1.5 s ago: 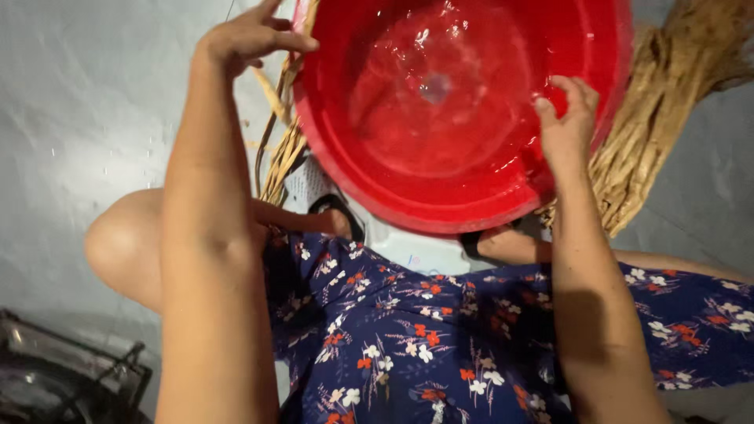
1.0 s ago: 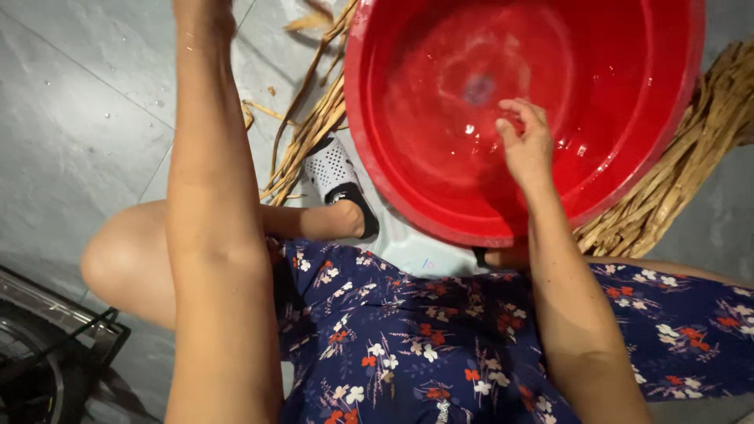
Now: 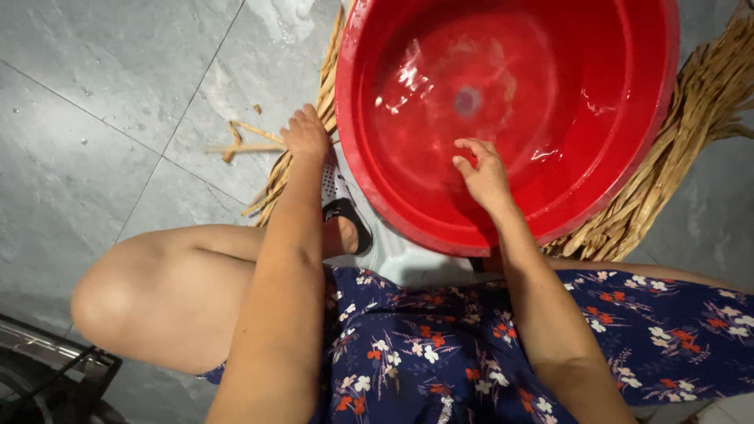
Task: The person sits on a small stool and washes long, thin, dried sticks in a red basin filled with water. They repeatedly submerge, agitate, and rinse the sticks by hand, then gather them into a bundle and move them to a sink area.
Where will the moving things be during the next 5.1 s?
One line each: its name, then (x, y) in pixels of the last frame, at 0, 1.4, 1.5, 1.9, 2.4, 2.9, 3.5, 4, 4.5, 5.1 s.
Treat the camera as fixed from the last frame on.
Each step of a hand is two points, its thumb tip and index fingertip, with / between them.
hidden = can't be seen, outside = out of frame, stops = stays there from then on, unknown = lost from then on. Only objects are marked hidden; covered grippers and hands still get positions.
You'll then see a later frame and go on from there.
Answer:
bunch of long dried sticks: (309, 132) (499, 125) (527, 125) (469, 98) (449, 76) (472, 80) (533, 172) (475, 73) (515, 185) (486, 91)
right hand: (457, 160)/(460, 143) (471, 123)/(520, 67) (488, 111)/(522, 85) (457, 135)/(485, 112) (465, 154)/(469, 141) (443, 140)/(436, 136) (496, 86)/(484, 86) (503, 79)/(461, 82) (524, 97)/(520, 99) (468, 75)/(437, 69)

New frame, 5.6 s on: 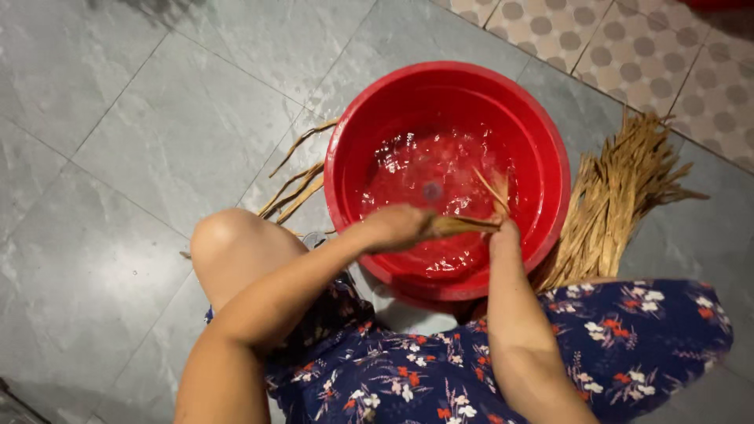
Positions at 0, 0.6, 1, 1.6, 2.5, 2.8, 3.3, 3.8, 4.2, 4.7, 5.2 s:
bunch of long dried sticks: (469, 224) (431, 168) (467, 230) (424, 177) (412, 146) (447, 173) (429, 190) (432, 161) (455, 233) (442, 176) (451, 196)
left hand: (436, 232)/(428, 221) (418, 233)/(419, 220) (420, 231)/(427, 221) (417, 220)/(410, 221) (388, 170)/(381, 163) (429, 239)/(425, 233) (391, 184)/(392, 176) (415, 223)/(409, 218) (416, 236)/(410, 231) (402, 239)/(415, 215) (408, 211)/(412, 192)
right hand: (511, 175)/(485, 177) (419, 183)/(412, 185) (504, 202)/(489, 198) (411, 177)/(398, 180) (463, 171)/(437, 185) (425, 184)/(422, 190) (508, 200)/(502, 197) (416, 182)/(406, 184) (491, 208)/(483, 207) (419, 184)/(404, 187) (513, 176)/(495, 174)

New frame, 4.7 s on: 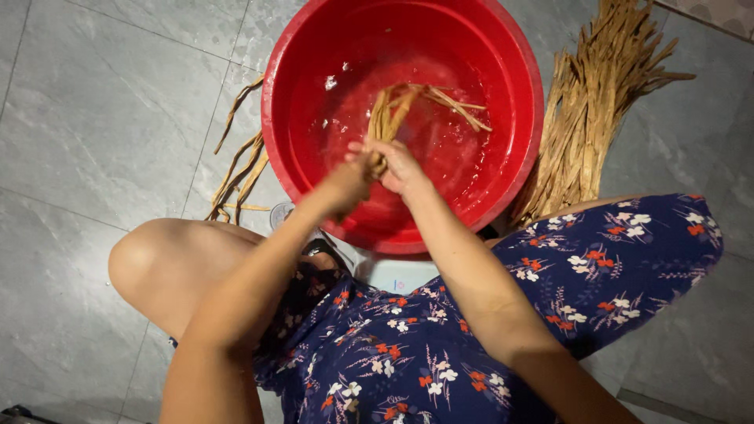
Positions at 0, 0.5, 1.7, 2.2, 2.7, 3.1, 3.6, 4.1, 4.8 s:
bunch of long dried sticks: (392, 108) (405, 131) (375, 82) (397, 95) (389, 93) (407, 87) (377, 66) (485, 51) (458, 67)
left hand: (364, 188)/(374, 159) (359, 159)/(360, 136) (395, 180)/(393, 182) (407, 161)/(416, 139) (367, 116)/(375, 109) (416, 122)/(405, 134) (380, 89)/(383, 90) (431, 124)/(427, 135) (444, 138)/(446, 146)
right hand: (367, 125)/(354, 130) (470, 92)/(451, 93) (380, 146)/(413, 141) (396, 92)/(391, 104) (433, 70)/(404, 82) (400, 83)/(390, 88) (435, 59)/(383, 72) outside (482, 21)/(470, 7)

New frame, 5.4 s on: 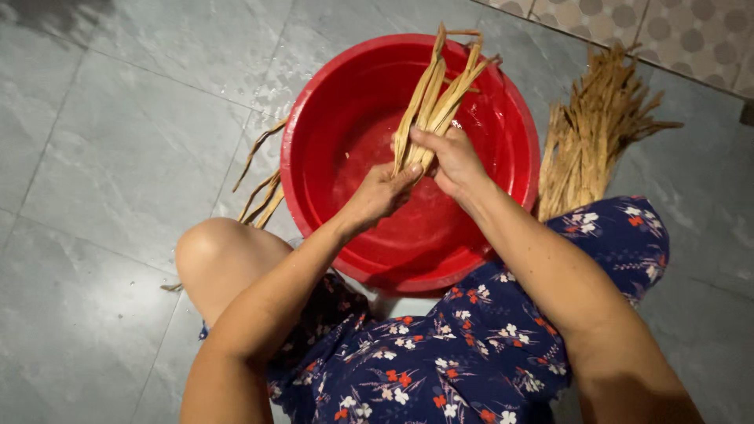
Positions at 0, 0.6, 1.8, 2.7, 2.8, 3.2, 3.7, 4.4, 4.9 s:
bunch of long dried sticks: (430, 106) (448, 123) (451, 161) (395, 133) (393, 133) (415, 132) (485, 156) (560, 182) hidden
left hand: (417, 164)/(413, 183) (415, 203)/(419, 219) (324, 222)/(329, 235) (374, 200)/(364, 194) (377, 205)/(367, 200) (431, 199)/(422, 198) (339, 142)/(344, 129) (289, 126)/(293, 117) (227, 122)/(221, 132)
right hand: (418, 135)/(410, 131) (434, 122)/(425, 110) (628, 62)/(606, 64) (424, 200)/(423, 186) (424, 201)/(423, 188) (410, 169)/(407, 190) unknown

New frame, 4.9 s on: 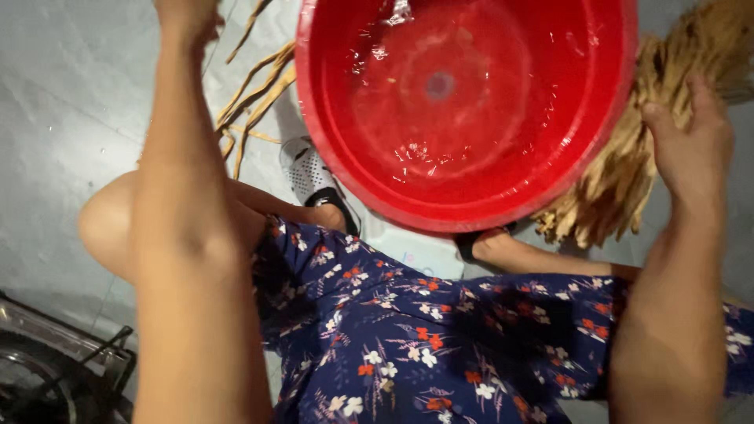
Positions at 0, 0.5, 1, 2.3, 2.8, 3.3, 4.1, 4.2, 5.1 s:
small bunch of bent dried sticks: (257, 94) (260, 85) (270, 69) (268, 90) (328, 83) (431, 70) (409, 73) (402, 73) (429, 46)
left hand: outside (282, 95)/(251, 62) (289, 68)/(275, 55) (290, 100)/(271, 70) unknown
right hand: (650, 109)/(699, 76) (500, 168)/(501, 133) (476, 165)/(477, 132) (454, 144)/(455, 108) (481, 118)/(486, 77) (561, 98)/(569, 77) (421, 133)/(422, 129) (439, 131)/(438, 128) (425, 116)/(418, 107)

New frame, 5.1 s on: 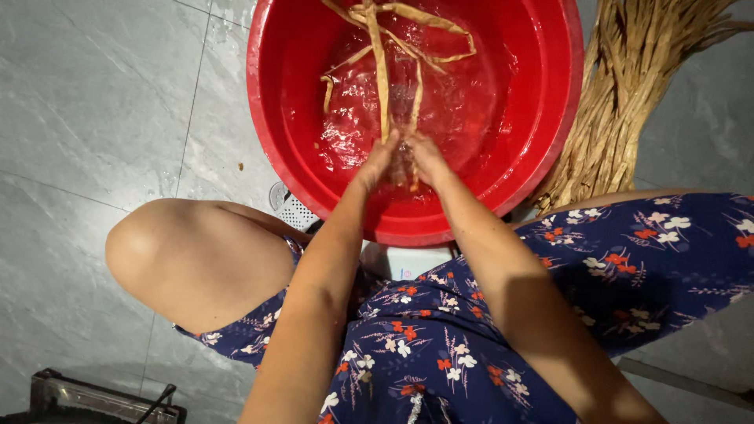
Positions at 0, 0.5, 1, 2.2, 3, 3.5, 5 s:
small bunch of bent dried sticks: (383, 59) (360, 58) (333, 31) (360, 74) (364, 64) (359, 51) (372, 54)
left hand: (400, 122)/(406, 136) (361, 102)/(362, 106) (310, 62)/(320, 47) (363, 120)/(371, 124) (366, 130)/(370, 141) (373, 102)/(369, 95) (388, 101)/(386, 81)
right hand: (401, 125)/(393, 118) (419, 80)/(428, 39) (399, 106)/(395, 94) (359, 141)/(356, 142) (461, 61)/(481, 45) (434, 106)/(440, 94) (428, 112)/(423, 110)

